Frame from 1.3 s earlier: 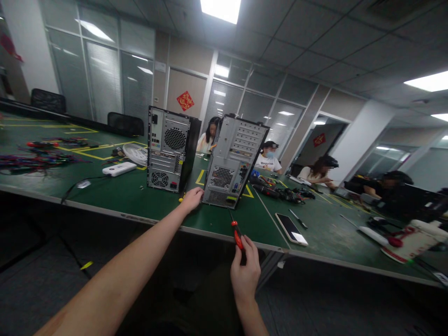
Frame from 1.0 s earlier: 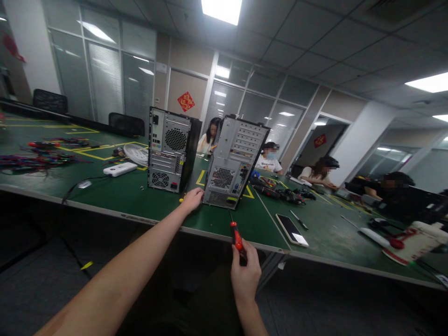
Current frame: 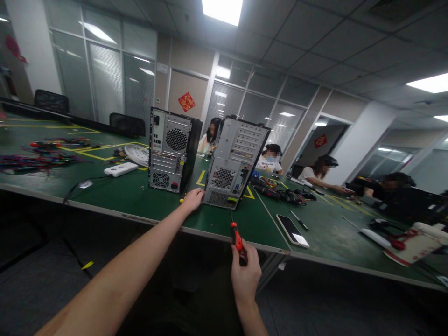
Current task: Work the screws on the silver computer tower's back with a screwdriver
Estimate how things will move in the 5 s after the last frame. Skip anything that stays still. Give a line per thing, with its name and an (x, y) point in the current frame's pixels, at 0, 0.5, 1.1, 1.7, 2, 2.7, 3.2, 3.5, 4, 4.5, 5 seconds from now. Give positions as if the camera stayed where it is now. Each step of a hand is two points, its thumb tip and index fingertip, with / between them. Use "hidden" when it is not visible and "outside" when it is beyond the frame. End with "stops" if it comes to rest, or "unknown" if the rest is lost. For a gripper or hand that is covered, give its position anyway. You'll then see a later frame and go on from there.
red and black screwdriver: (237, 235) (237, 235) (238, 233) (241, 227) (240, 227) (237, 230) stops
right hand: (236, 247)/(238, 240) (237, 246)/(239, 240) (238, 241)/(240, 242) (246, 236)/(236, 227) (238, 229)/(241, 228) (234, 227)/(241, 234) (235, 236)/(236, 230) (235, 237)/(238, 233) (235, 237)/(238, 234) (239, 238)/(238, 233) (240, 239)/(237, 233)

